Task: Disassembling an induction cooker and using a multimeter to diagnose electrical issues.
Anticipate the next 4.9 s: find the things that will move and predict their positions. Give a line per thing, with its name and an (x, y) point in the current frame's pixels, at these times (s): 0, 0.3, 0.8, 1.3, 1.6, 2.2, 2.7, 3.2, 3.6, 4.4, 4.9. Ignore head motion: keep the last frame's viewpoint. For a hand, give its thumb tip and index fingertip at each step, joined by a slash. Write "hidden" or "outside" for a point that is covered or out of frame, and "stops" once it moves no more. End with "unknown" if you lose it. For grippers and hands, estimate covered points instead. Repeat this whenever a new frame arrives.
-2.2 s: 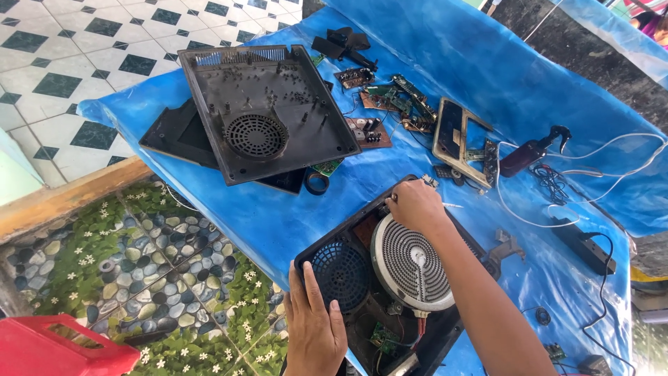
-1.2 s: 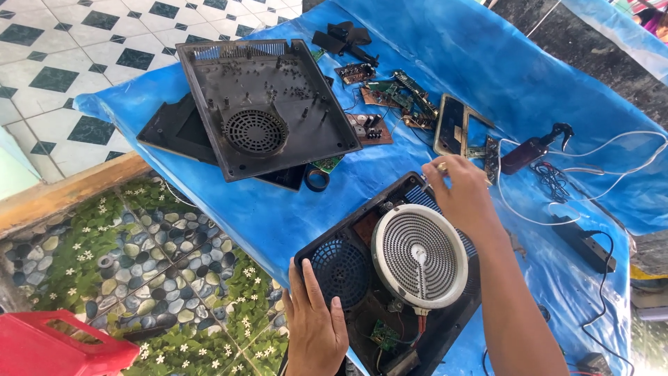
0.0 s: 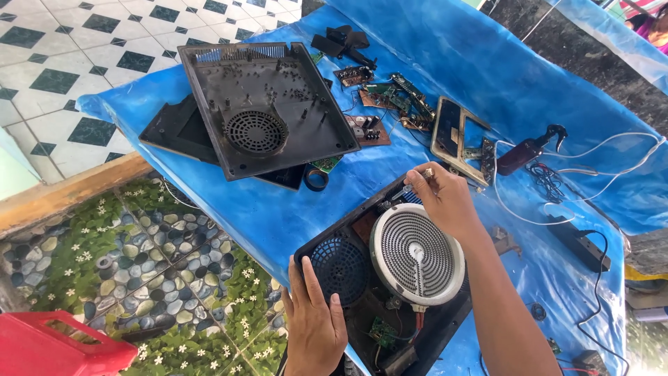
right hand: (410, 176)/(408, 180) (410, 177)/(408, 180) (409, 175)/(409, 177) (404, 181)/(407, 154) (405, 184)/(404, 169) (409, 189)/(411, 183) (404, 186)/(422, 185) (400, 191)/(409, 180) (408, 191)/(409, 183) (410, 191)/(412, 186) (403, 188)/(411, 183)

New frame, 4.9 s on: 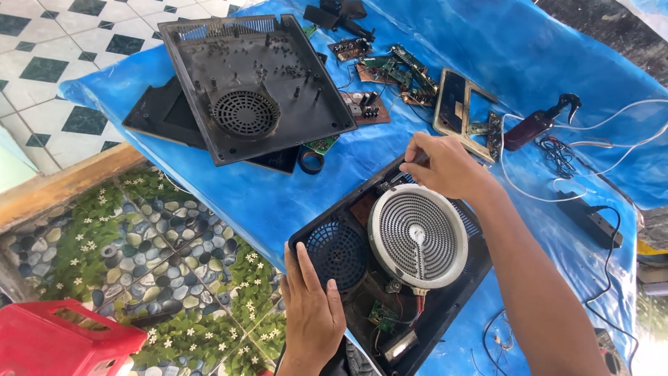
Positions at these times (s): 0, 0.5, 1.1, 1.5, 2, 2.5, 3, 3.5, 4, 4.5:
black cooker base with round heating coil: (388, 258) (389, 257) (388, 258) (388, 257) (388, 257) (388, 258) (391, 268) (396, 278) (408, 301) (404, 300)
slim clear-handled screwdriver: (410, 166) (411, 166) (410, 165) (410, 166) (411, 167) (410, 162) (446, 179) outside outside outside
left hand: (333, 281)/(299, 245) (332, 280)/(299, 245) (332, 281)/(299, 245) (332, 280)/(299, 245) (332, 280)/(301, 245) (332, 281)/(300, 246) (336, 285)/(301, 247) (307, 281)/(298, 270) (313, 326)/(306, 329) (293, 309)/(295, 317)
right hand: (401, 168)/(409, 163) (401, 165)/(413, 159) (401, 168)/(405, 162) (404, 168)/(410, 160) (403, 166)/(411, 159) (406, 164)/(405, 158) (451, 172)/(458, 152) (473, 352)/(470, 344) outside outside

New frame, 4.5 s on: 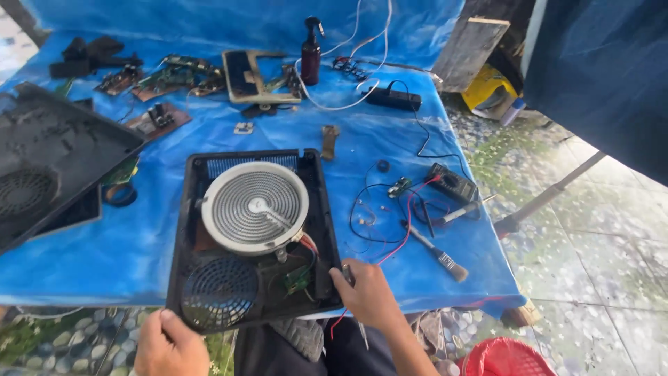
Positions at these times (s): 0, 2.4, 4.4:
slim clear-handled screwdriver: (357, 311) (348, 238) (348, 238)
right hand: (332, 268)/(354, 285) (415, 179)/(414, 177) (301, 207)/(285, 202)

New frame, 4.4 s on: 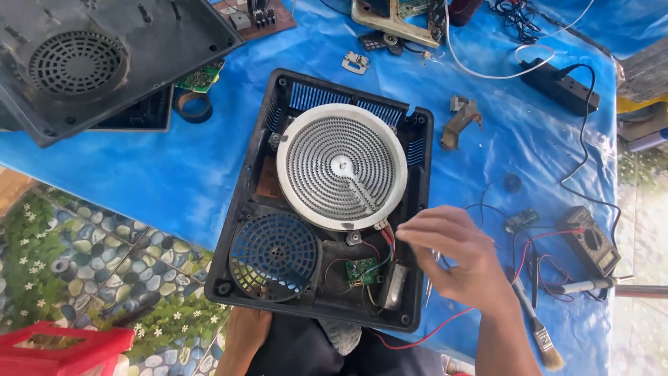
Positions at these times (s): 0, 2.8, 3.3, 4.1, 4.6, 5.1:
small paintbrush: (535, 324) (539, 322) (546, 315) (539, 326) stops
black multimeter probe with lead: (534, 278) (534, 278) (534, 278) (537, 267) (475, 373) outside
right hand: (413, 244)/(399, 236) (538, 324)/(545, 316) (546, 305)/(548, 293) (548, 256)/(545, 242) (458, 373)/(447, 370) outside/(376, 357)

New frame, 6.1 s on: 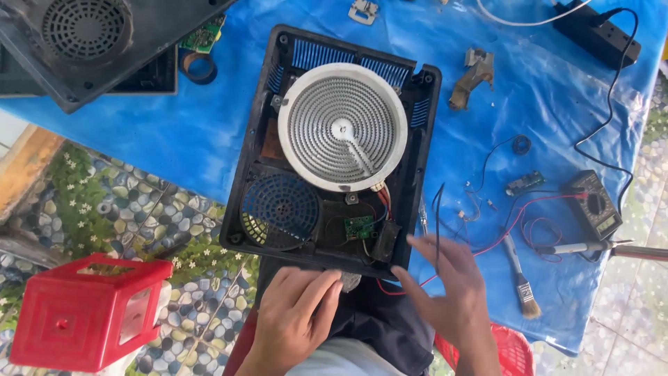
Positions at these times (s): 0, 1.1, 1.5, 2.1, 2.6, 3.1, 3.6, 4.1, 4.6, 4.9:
black multimeter probe with lead: (437, 254) (391, 228) (394, 225) (392, 224) (393, 224) (394, 224) (396, 223) (399, 224) (398, 224) (390, 234)
left hand: (337, 285)/(338, 271) (357, 233)/(361, 239) (362, 237)/(367, 243) (361, 241)/(367, 236) (363, 239)/(373, 231) (352, 240)/(367, 225) (357, 236)/(338, 215) (355, 236)/(339, 252) (347, 233)/(341, 224) (344, 236)/(340, 221)
right hand: (398, 270)/(410, 239) (379, 256)/(378, 216) (380, 257)/(377, 214) (380, 254)/(376, 214) (378, 255)/(376, 214) (377, 256)/(375, 214) (373, 254)/(376, 215) (375, 256)/(378, 215) (372, 258)/(376, 214) (367, 243)/(366, 227)

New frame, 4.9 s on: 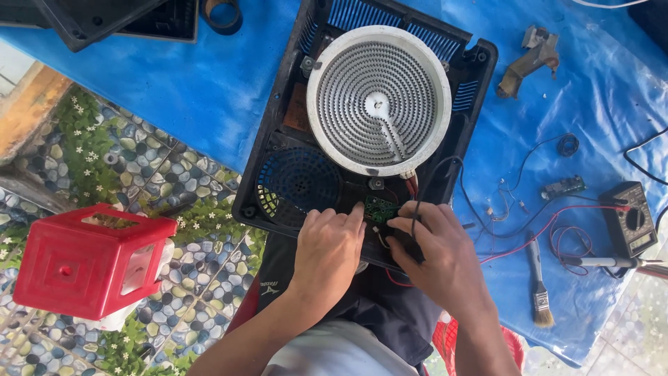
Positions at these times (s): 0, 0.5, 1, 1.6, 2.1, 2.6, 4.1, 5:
black multimeter probe with lead: (417, 230) (408, 224) (403, 228) (401, 227) (400, 226) (393, 224) (412, 237) (401, 232)
right hand: (390, 236)/(393, 220) (383, 228)/(389, 217) (383, 233)/(380, 232) (382, 231)/(385, 229) (383, 223)/(380, 225) (378, 231)/(382, 233) (385, 238)/(395, 234) (381, 239)/(388, 231)

